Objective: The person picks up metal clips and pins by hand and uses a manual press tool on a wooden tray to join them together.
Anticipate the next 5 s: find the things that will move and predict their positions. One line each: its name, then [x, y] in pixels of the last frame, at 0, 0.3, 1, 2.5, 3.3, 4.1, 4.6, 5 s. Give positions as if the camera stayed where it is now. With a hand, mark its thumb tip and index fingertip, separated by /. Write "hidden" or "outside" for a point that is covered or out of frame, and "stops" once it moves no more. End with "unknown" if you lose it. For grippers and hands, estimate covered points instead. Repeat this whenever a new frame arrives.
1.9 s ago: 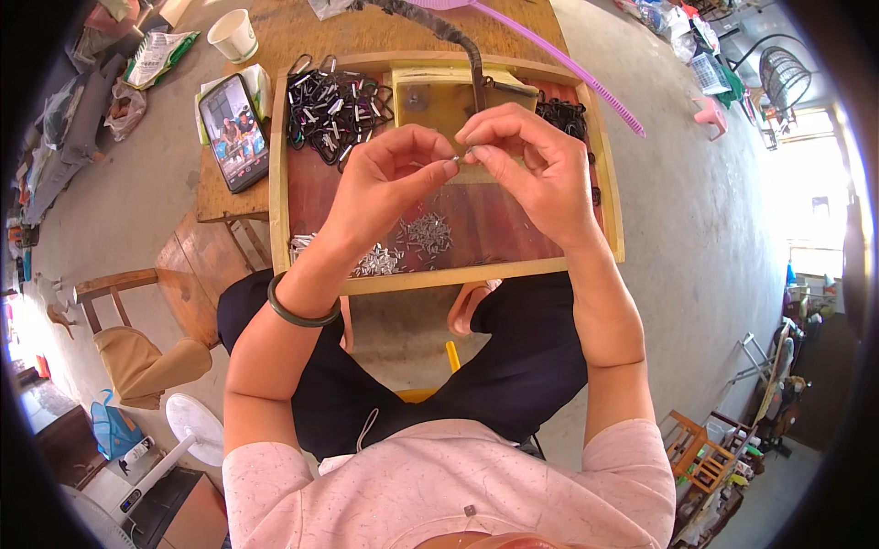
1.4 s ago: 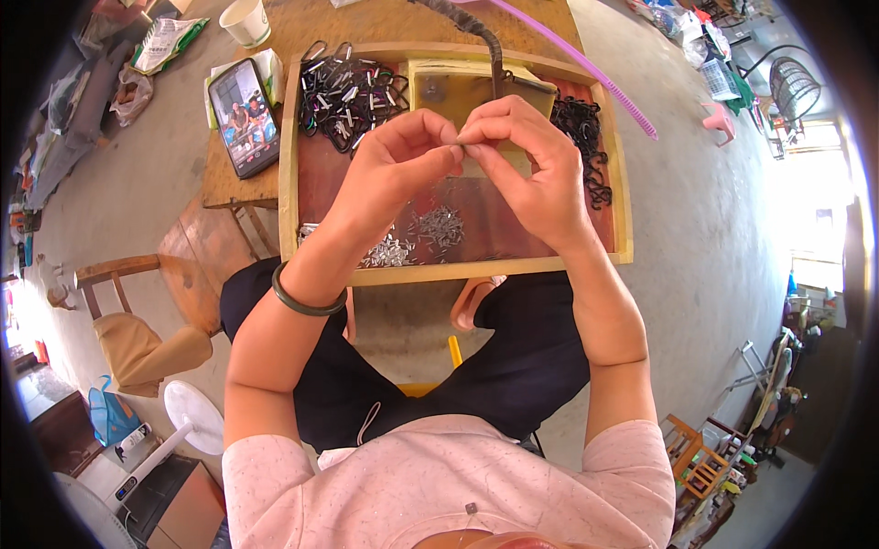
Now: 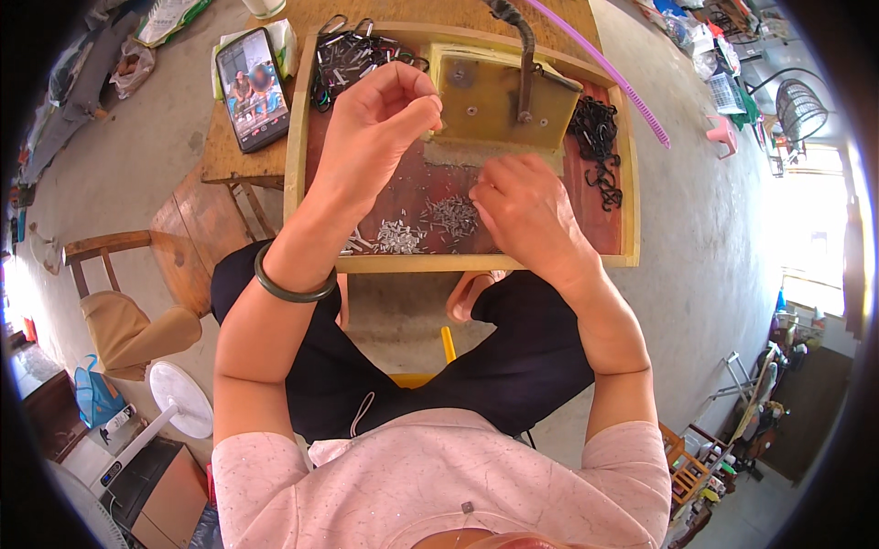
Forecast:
small silver clip gate: [438, 104] [444, 106] [467, 162] [464, 134] [483, 142] [475, 126] [465, 64] [463, 70]
left hand: [433, 100]/[434, 102] [438, 107]/[439, 107] [471, 172]/[461, 155] [466, 142]/[459, 122] [476, 153]/[474, 138] [463, 135]/[461, 120] [391, 58]/[385, 40] [374, 47]/[376, 40]
right hand: [487, 205]/[486, 201] [480, 209]/[482, 204] [505, 163]/[512, 156] [499, 132]/[490, 127] [497, 145]/[491, 149] [493, 126]/[486, 110] [474, 53]/[468, 50] [473, 62]/[463, 56]

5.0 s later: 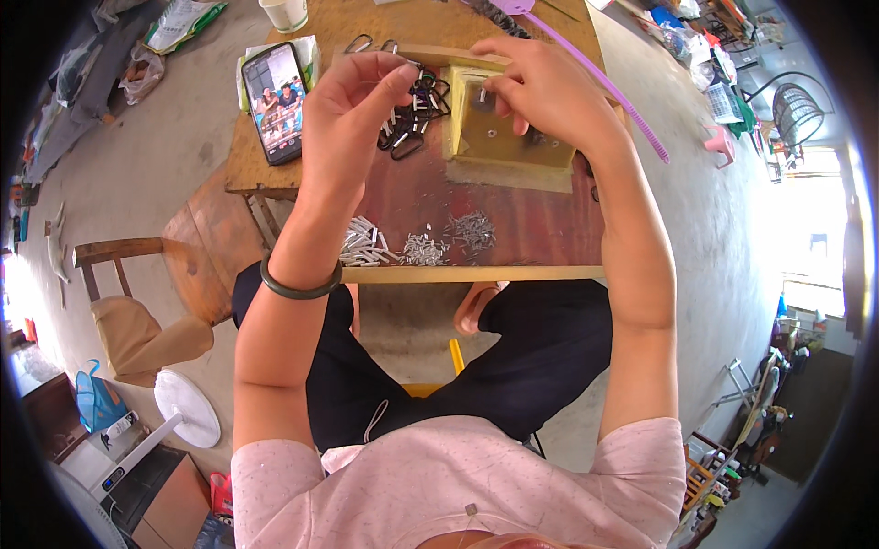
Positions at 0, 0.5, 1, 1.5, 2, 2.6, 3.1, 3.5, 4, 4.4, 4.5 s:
tape-wrapped metal press lever: [511, 26] [511, 26] [511, 26] [511, 26] [511, 26] [511, 26] [511, 26] [525, 42] [521, 43] [470, 59] [468, 60]
black carabiner clip body: hidden hidden [592, 190] [568, 162] [491, 117] [492, 89] [486, 87] [486, 87] [481, 84] [489, 88] [487, 89]
left hand: [409, 71]/[408, 63] [389, 56]/[393, 54] [423, 77]/[427, 77] [503, 127]/[489, 138] [478, 124]/[477, 130] [479, 83]/[454, 85] [482, 97]/[453, 100] [481, 100]/[446, 116] [478, 103]/[430, 128] [485, 105]/[453, 63] [484, 98]/[449, 47]
right hand: [492, 87]/[483, 81] [507, 194]/[505, 185] [598, 200]/[600, 193] [572, 165]/[573, 161] [500, 146]/[502, 107] [496, 110]/[506, 67] [493, 107]/[506, 59] [490, 111]/[503, 61] [515, 78]/[526, 27] [492, 89]/[472, 53] [493, 89]/[471, 53]

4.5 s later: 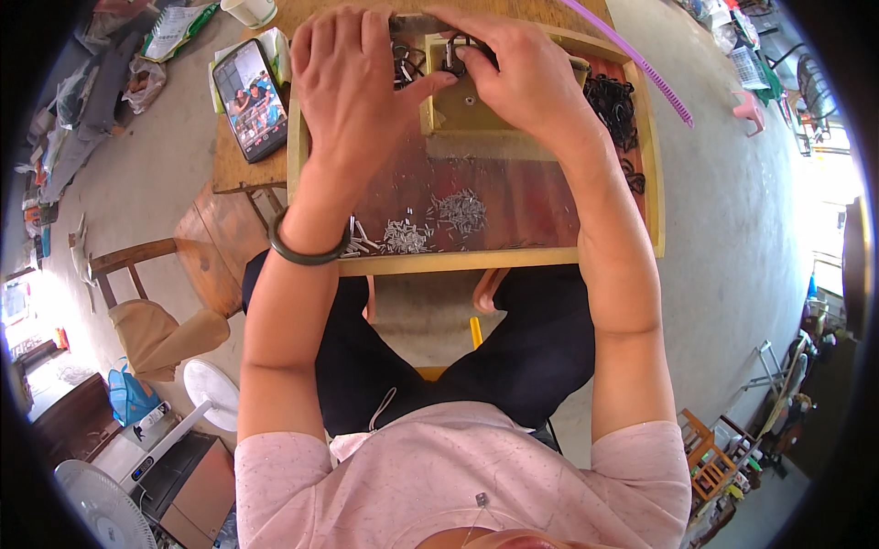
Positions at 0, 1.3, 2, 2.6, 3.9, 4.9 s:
tape-wrapped metal press lever: [429, 23] [433, 28] [435, 26] [432, 25] [436, 25] [508, 2]
left hand: [456, 63]/[401, 13] [446, 74]/[382, 33] [441, 68]/[380, 23] [443, 67]/[386, 26] [442, 71]/[388, 25] [441, 58]/[400, 17]
right hand: [468, 51]/[436, 16] [486, 49]/[463, 11] [427, 218]/[428, 212] [478, 97]/[470, 83] [463, 48]/[462, 26] [485, 51]/[477, 42]

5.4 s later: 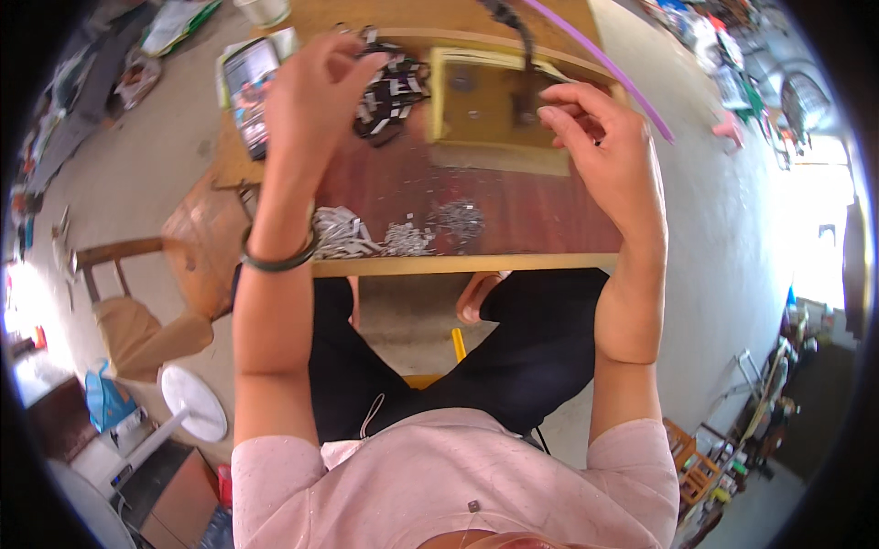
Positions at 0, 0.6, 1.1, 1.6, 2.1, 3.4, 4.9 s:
small silver clip gate: hidden hidden hidden hidden [381, 218] [479, 141] [455, 136]
left hand: [381, 59]/[359, 51] [460, 90]/[438, 88] [462, 101]/[439, 97] [413, 62]/[402, 68] [410, 69]/[396, 71] [472, 148]/[473, 135] [451, 131]/[452, 129]
right hand: [554, 108]/[548, 93] [528, 242]/[527, 238] [497, 229]/[501, 219] [395, 233]/[387, 222] [377, 226]/[365, 211] [518, 194]/[518, 190] [485, 156]/[478, 143]

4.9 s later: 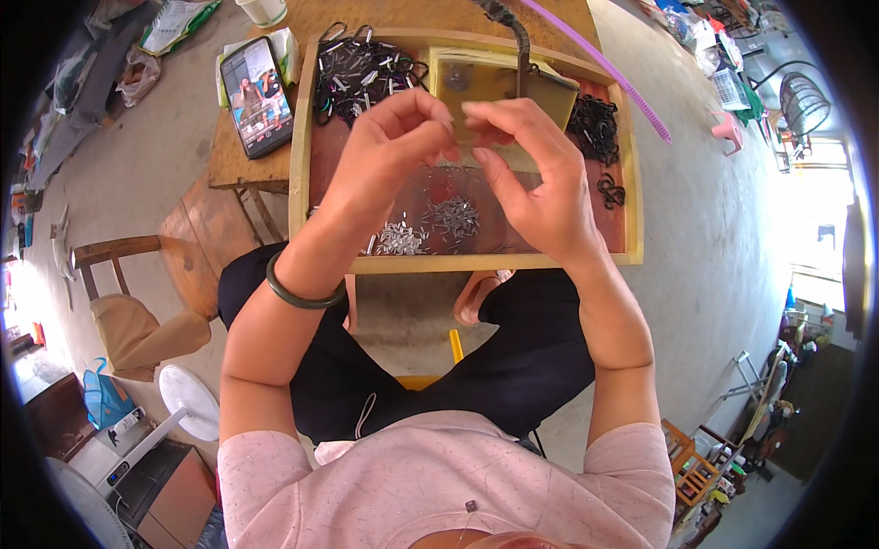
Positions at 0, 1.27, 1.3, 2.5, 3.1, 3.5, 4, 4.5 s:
small silver clip gate: [450, 135] [430, 118] [434, 116] [440, 112] [447, 111] [458, 128] [452, 122] [458, 129]
left hand: [446, 129]/[447, 127] [430, 126]/[426, 119] [434, 125]/[430, 119] [441, 120]/[438, 113] [439, 126]/[433, 118] [443, 137]/[442, 127] [433, 127]/[441, 115] [441, 134]/[444, 126]
right hand: [481, 154]/[473, 141] [468, 120]/[464, 118] [467, 117]/[462, 115] [456, 116]/[455, 112] [465, 116]/[465, 108] [466, 125]/[456, 127] [463, 123]/[456, 123] [466, 128]/[462, 127]

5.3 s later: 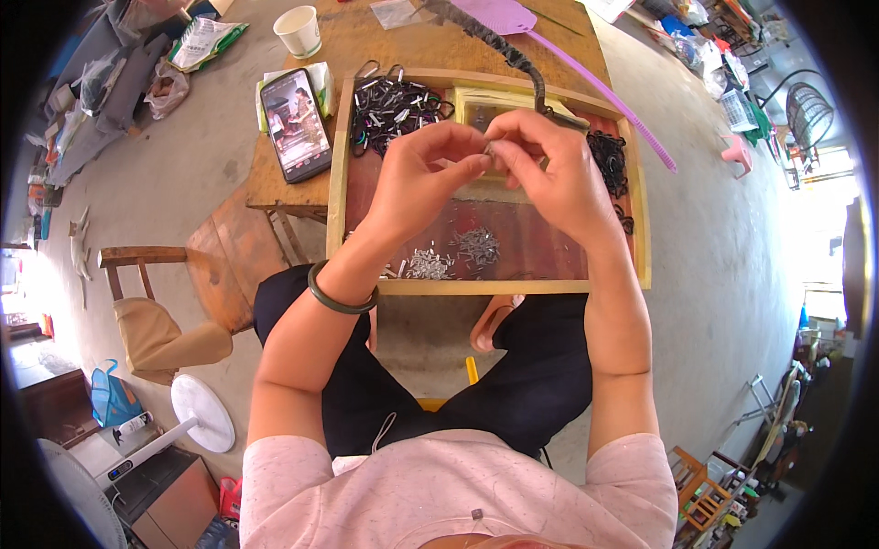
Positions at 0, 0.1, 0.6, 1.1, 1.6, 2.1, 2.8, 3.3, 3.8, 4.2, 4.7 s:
small silver clip gate: [489, 148] [500, 128] [480, 113] [480, 113] [480, 113] [480, 113] [480, 113] [480, 113] [480, 113] [480, 113] hidden
black carabiner clip body: hidden hidden hidden hidden [612, 213] [510, 130] [491, 245] [489, 250] [511, 180] [498, 133] [495, 107]
left hand: [482, 161]/[481, 143] [487, 154]/[480, 127] [446, 101]/[437, 93] [426, 98]/[426, 91] [463, 112]/[461, 106] [497, 145]/[493, 144] [467, 109]/[461, 111] [473, 115]/[464, 123] [500, 153]/[492, 155] [488, 137]/[485, 142] [480, 113]/[469, 117]
right hand: [500, 143]/[494, 134] [507, 127]/[502, 120] [487, 99]/[485, 100] [591, 139]/[582, 124] [611, 216]/[611, 206] [516, 130]/[511, 122] [515, 126]/[519, 110] [497, 255]/[509, 248] [513, 179]/[517, 176] [507, 147]/[511, 122] [496, 131]/[495, 84]

